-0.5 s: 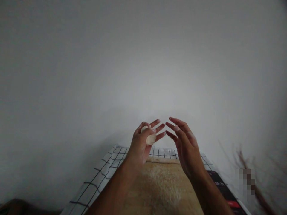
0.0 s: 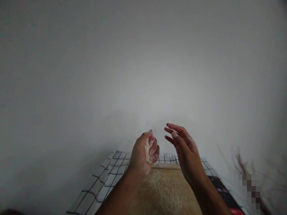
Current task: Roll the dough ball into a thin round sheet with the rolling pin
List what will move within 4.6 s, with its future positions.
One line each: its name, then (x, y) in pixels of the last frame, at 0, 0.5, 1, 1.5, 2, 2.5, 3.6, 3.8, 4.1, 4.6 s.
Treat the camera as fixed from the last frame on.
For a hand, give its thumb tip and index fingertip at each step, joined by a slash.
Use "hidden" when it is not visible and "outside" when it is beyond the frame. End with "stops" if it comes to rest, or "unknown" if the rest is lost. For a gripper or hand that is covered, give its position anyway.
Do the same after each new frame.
small white dough ball: (149, 149) (147, 132) (145, 139) (142, 145) (141, 134) (146, 141) (183, 141) (188, 143) (185, 148) (156, 143)
left hand: (154, 129)/(151, 142) (151, 125)/(150, 122) (148, 128)/(147, 121) (144, 129)/(141, 140) (144, 125)/(146, 123) (148, 126)/(150, 123) (154, 125)/(163, 126) (156, 127)/(161, 124) (160, 131)/(164, 132) (169, 139)/(161, 134)
right hand: (175, 132)/(170, 127) (173, 132)/(169, 127) (169, 136)/(164, 132) (170, 136)/(165, 135) (173, 135)/(168, 133) (171, 136)/(166, 136) (175, 136)/(177, 125) (178, 135)/(178, 140) (185, 131)/(180, 146) (178, 134)/(165, 127)

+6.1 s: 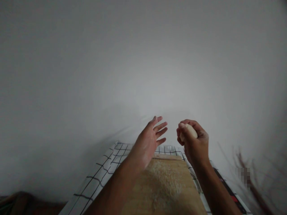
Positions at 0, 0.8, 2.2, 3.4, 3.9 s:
small white dough ball: (188, 133) (159, 129) (176, 128) (158, 130) (150, 129)
left hand: (157, 117)/(165, 117) (171, 131)/(166, 120) (156, 115)/(182, 128) (171, 130)/(166, 119) (162, 123)/(160, 120)
right hand: (181, 124)/(182, 125) (188, 120)/(160, 122) (163, 140)/(167, 121) (186, 125)/(156, 121) (180, 126)/(176, 118)

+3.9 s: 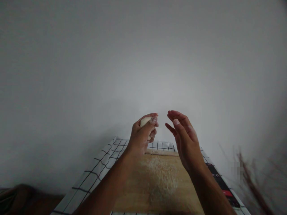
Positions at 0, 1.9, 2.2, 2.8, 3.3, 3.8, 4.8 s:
small white dough ball: (146, 124) hidden hidden hidden (171, 137) (170, 140) hidden
right hand: (175, 121)/(172, 113) (164, 138)/(168, 114) (145, 167)/(149, 136) (171, 142)/(157, 136) (179, 129)/(169, 122) (192, 118)/(171, 113) (163, 136)/(157, 146)

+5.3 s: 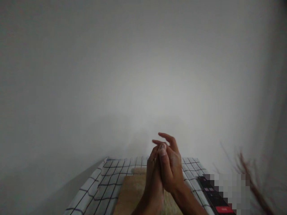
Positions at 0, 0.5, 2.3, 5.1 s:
right hand: (164, 149)/(154, 147) (159, 151)/(153, 142) (160, 163)/(151, 154) (167, 162)/(155, 150)

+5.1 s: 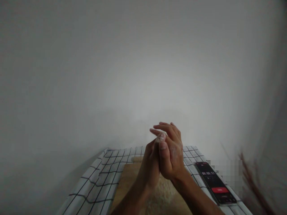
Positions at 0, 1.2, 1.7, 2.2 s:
right hand: (161, 140)/(150, 132) (145, 144)/(139, 135) (157, 136)/(148, 133) (147, 141)/(140, 134)

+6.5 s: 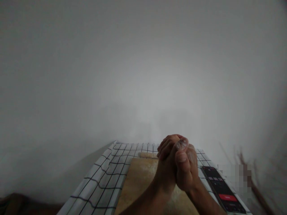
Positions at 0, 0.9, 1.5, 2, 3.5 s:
small white dough ball: hidden (173, 143) (170, 152) hidden hidden
left hand: (184, 140)/(188, 147) (176, 133)/(174, 129) (177, 137)/(182, 130) (188, 137)/(192, 143) (175, 137)/(180, 144)
right hand: (179, 154)/(162, 161) (171, 143)/(168, 126) (172, 143)/(167, 127) (182, 149)/(164, 155) unknown

